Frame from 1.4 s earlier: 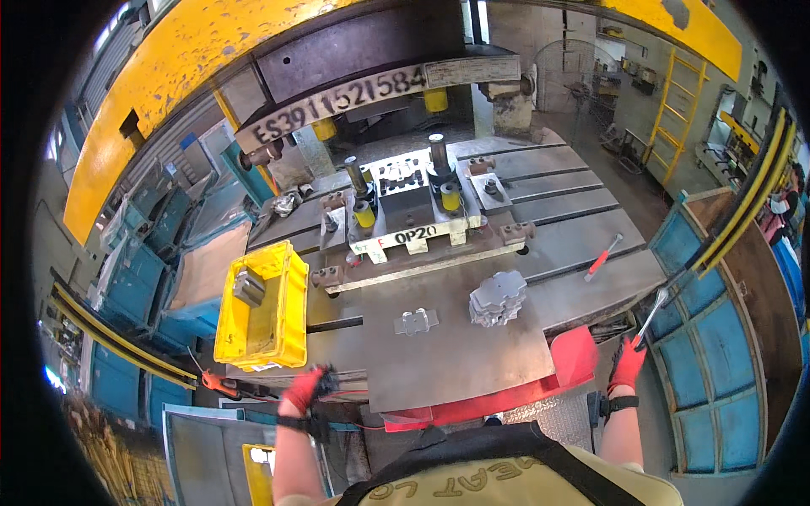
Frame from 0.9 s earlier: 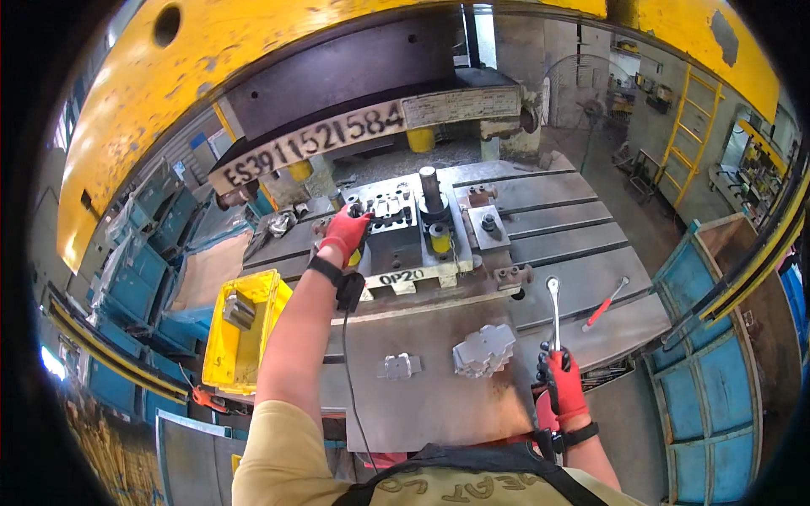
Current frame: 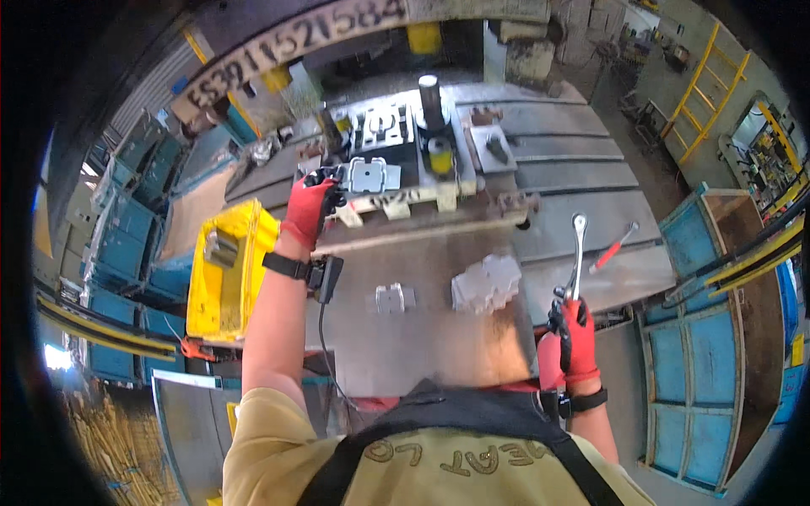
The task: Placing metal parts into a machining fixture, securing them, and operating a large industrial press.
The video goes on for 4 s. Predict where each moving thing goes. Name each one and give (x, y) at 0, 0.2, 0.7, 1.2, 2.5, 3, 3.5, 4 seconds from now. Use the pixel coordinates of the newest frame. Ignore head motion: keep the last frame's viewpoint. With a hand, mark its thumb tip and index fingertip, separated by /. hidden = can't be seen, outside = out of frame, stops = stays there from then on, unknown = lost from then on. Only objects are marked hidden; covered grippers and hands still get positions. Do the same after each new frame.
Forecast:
long silver wrench-like pickup tool: (577, 263) (569, 279) (539, 313) (525, 318) (487, 230) (387, 135) (393, 134) (661, 291)
stamped metal plate: (371, 176) (366, 264) (393, 299) (398, 297) (391, 299) stops
notched metal plate: (489, 278) (489, 278) (489, 278) (489, 278) (441, 190) (368, 119) stops
left hand: (336, 177)/(340, 176) (339, 264)/(343, 264) (382, 313)/(357, 293) (396, 325)/(395, 286) (308, 361)/(300, 352) (327, 384)/(324, 381) (340, 381)/(334, 378) (378, 405)/(377, 392)
right hand: (568, 311)/(568, 300) (558, 330)/(556, 318) (530, 361)/(530, 351) (548, 358)/(531, 359) (513, 284)/(498, 285) (399, 151)/(397, 177) (408, 151)/(411, 175) (637, 313)/(630, 311)

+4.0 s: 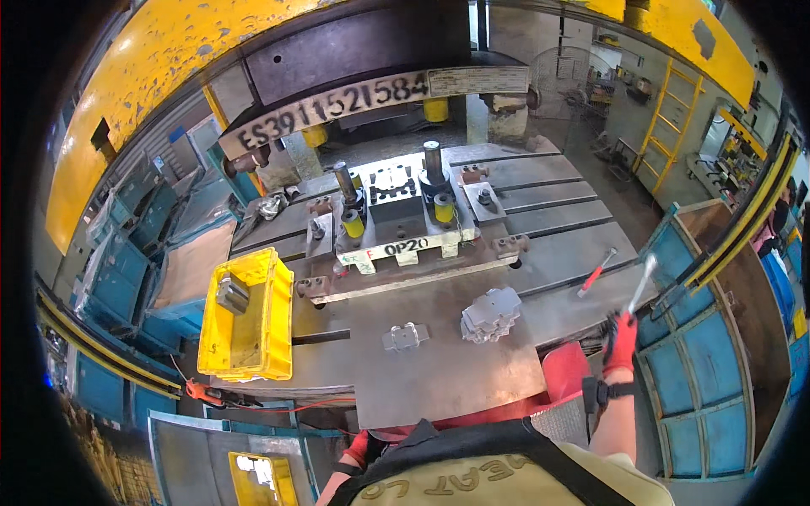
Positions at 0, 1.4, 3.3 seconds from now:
long silver wrench-like pickup tool: (639, 288) hidden (532, 313)
notched metal plate: (392, 181) hidden (400, 301)
left hand: (396, 440)/(393, 429) (393, 427)/(399, 420) (376, 300)/(376, 299)
right hand: (622, 310)/(617, 311) (582, 384)/(581, 383) (557, 344)/(551, 354)

